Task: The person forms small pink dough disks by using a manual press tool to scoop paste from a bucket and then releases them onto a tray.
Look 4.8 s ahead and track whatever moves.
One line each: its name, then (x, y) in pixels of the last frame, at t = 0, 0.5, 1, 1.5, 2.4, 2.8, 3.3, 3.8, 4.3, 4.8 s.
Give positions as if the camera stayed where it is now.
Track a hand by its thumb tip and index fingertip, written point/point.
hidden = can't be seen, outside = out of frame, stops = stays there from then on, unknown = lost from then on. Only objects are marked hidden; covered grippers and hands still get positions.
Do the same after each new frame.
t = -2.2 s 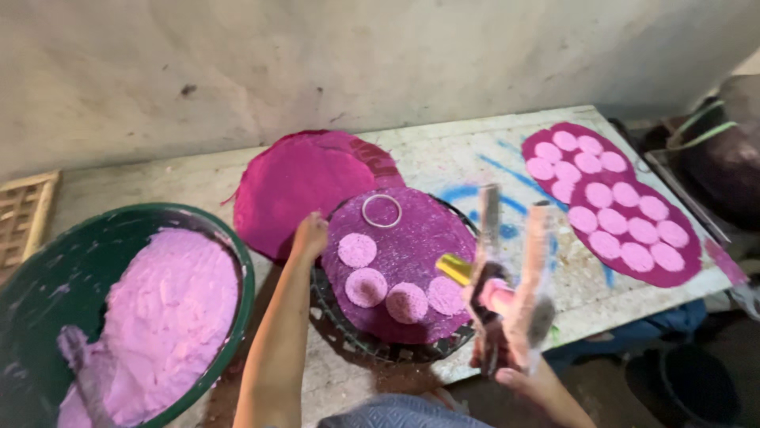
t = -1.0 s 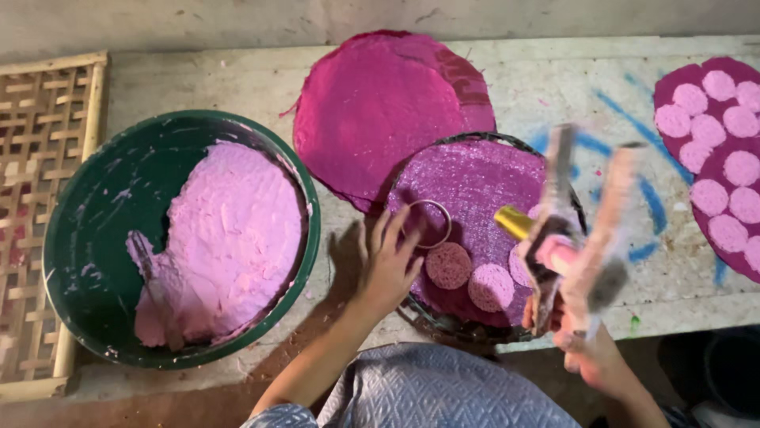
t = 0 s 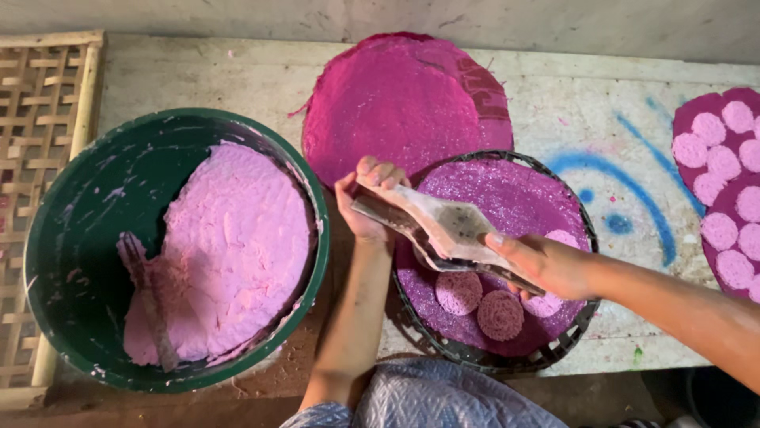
wooden dough press with brass nozzle: (451, 232) (450, 216) (463, 218) (465, 214) (610, 239) (510, 216) (486, 195) (480, 182) (489, 179) (507, 181)
thin ring mold: (433, 249) (433, 249) (433, 249) (433, 249) (459, 208) (466, 209) (476, 211) stops
left hand: (346, 178)/(362, 176) (356, 153)/(374, 156) (373, 160)/(392, 157) (368, 142)/(402, 147) (457, 220)/(467, 166) (413, 124)/(457, 136) (397, 136)/(418, 148) (395, 115)/(413, 131) (409, 110)/(425, 126) (433, 139)/(470, 155)
right hand: (492, 236)/(512, 286) (494, 232)/(509, 262) (505, 232)/(518, 270) (510, 232)/(501, 250) (658, 290)/(584, 266) (550, 225)/(542, 265) (525, 204)/(535, 235) (514, 198)/(513, 216) (528, 190)/(529, 213) (547, 197)/(547, 224)

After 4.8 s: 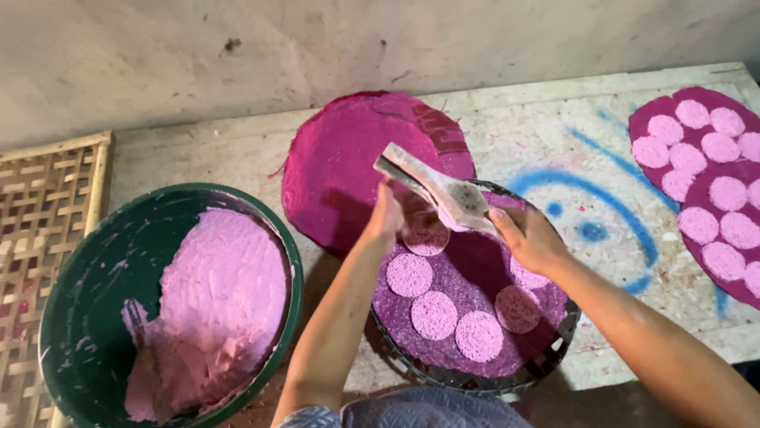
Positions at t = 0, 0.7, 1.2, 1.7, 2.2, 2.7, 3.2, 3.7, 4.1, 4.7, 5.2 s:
wooden dough press with brass nozzle: (457, 202) (547, 218) (571, 278) (504, 306) outside outside outside (99, 414) outside (71, 370) (36, 335)
thin ring mold: (425, 233) (425, 233) (451, 268) stops
dough-covered spatula: (146, 357) (146, 357) (146, 357) (146, 357) (146, 357) (146, 357) (146, 357) (146, 357) (146, 357) (146, 357) (136, 327)
left hand: (381, 174)/(421, 183) (439, 253)/(410, 201) (485, 298)/(469, 228) (359, 413)/(323, 310) outside outside outside outside outside (63, 413)/(78, 380) (53, 343)/(32, 324)
right hand: (493, 211)/(504, 236) (575, 253)/(533, 264) (595, 309)/(554, 343) (533, 356)/(487, 397) outside outside (116, 398)/(83, 381) outside outside (66, 391)/(6, 390) (138, 356)/(151, 348)

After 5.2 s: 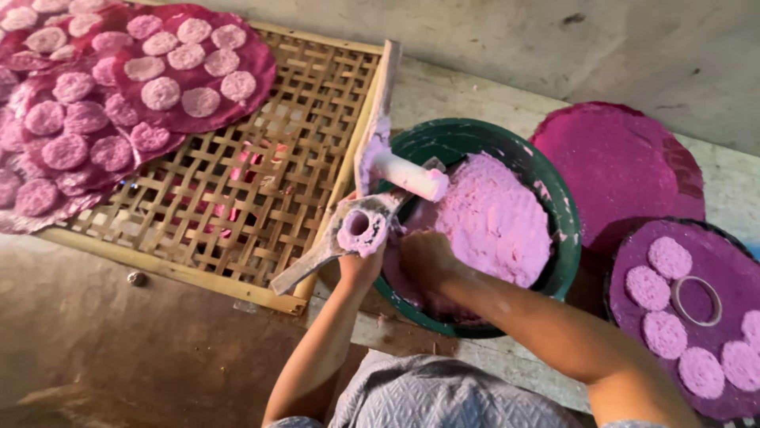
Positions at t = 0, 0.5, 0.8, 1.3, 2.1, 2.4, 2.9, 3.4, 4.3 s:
wooden dough press with brass nozzle: (370, 208) (366, 204) (369, 200) (459, 251) (454, 257) (440, 253) (438, 245) (427, 214) (364, 149)
dough-covered spatula: (398, 232) (425, 231) (452, 273) (525, 257) (481, 272) (502, 276) (494, 255) (487, 230) (456, 252)
left hand: (384, 220)/(368, 197) (385, 217)/(375, 197) (384, 214)/(368, 192) (455, 277)/(458, 230) (469, 273)/(472, 246) (455, 260)/(453, 233) (459, 265)/(449, 219) (430, 225)/(417, 201) (390, 176)/(381, 168)
right hand: (400, 259)/(405, 256) (450, 239)/(447, 238) (479, 286)/(450, 273) (574, 268)/(557, 258) (519, 280)/(513, 268) (576, 292)/(560, 272) (563, 284)/(551, 269) (527, 269)/(512, 233) (494, 286)/(479, 262)

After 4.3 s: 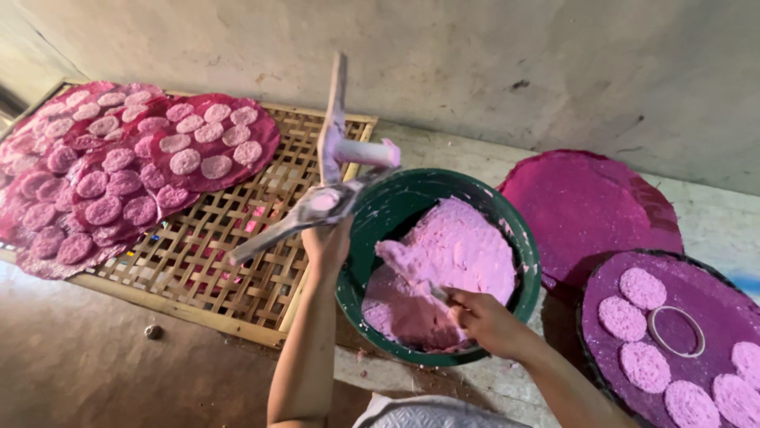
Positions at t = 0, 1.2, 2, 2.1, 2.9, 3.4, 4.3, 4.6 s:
wooden dough press with brass nozzle: (330, 188) outside outside outside (752, 310) outside outside outside
dough-covered spatula: (418, 276) (419, 308) stops
left hand: (353, 209)/(346, 203) (730, 398)/(758, 371) (741, 271)/outside (723, 261)/outside (653, 224)/(667, 227) (668, 217)/(687, 223) (682, 216)/(704, 221) (727, 224)/(758, 224)
right hand: (450, 304)/(439, 284) outside outside outside outside outside outside outside

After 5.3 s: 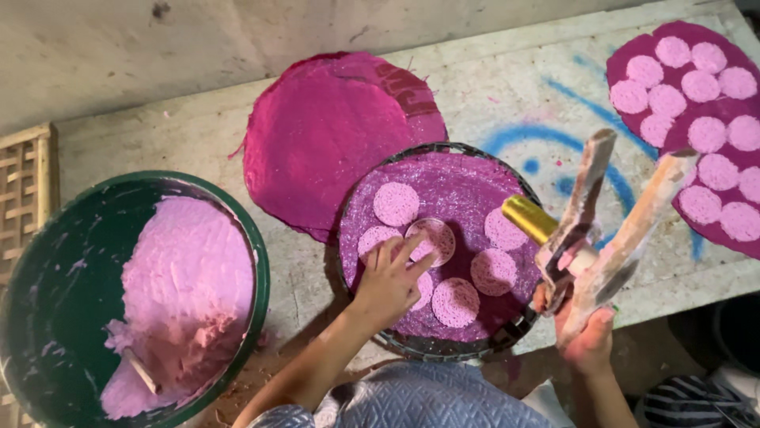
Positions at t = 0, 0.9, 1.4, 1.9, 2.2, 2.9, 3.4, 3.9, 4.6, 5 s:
wooden dough press with brass nozzle: (588, 259) (594, 267) (607, 266) (616, 261) (520, 228) (490, 197) (472, 192) (487, 186) (543, 188) (621, 243)
thin ring mold: (430, 243) (430, 243) (447, 220) (466, 215) (466, 215) (465, 216) (465, 216) (465, 216) (462, 212) (449, 185)
left hand: (416, 288)/(436, 257) (428, 276)/(446, 245) (450, 252)/(437, 180) (482, 223)/(464, 163) (424, 138)/(479, 140) (406, 147)/(418, 155) (392, 136)/(408, 142) (410, 127)/(421, 137) (463, 234)/(451, 180) (457, 215)/(441, 146)
right hand: (618, 316)/(572, 250) (627, 327)/(576, 272) (635, 325)/(577, 281) (637, 317)/(579, 289) (564, 239)/(546, 277) (526, 200)/(541, 236) (506, 204)/(515, 230) (525, 191)/(529, 217) (584, 225)/(537, 230) (638, 292)/(582, 282)

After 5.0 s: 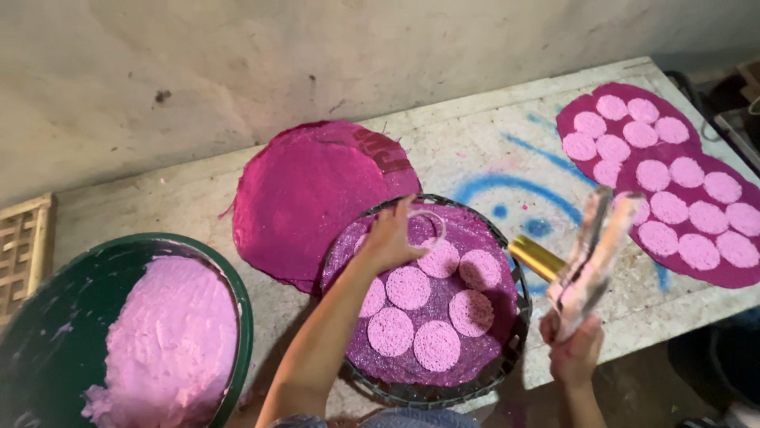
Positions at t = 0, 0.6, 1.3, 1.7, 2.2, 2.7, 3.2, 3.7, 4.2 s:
wooden dough press with brass nozzle: (584, 276) (541, 295) (250, 418) outside outside outside outside outside outside
thin ring mold: (424, 228) (412, 222) (405, 232) stops
dough-covered spatula: (116, 426) (116, 426) (116, 426) (116, 426) (82, 404) (124, 403) outside outside outside
left hand: (431, 257)/(412, 193) (427, 275)/(428, 210) outside/(109, 413) outside outside outside outside outside/(40, 393) (11, 398)/outside
right hand: (604, 322)/(555, 315) (553, 356)/(531, 330) outside (113, 413)/(108, 403) (103, 419)/(103, 405) (132, 421)/(119, 411) outside outside/(58, 425) outside/(57, 420)

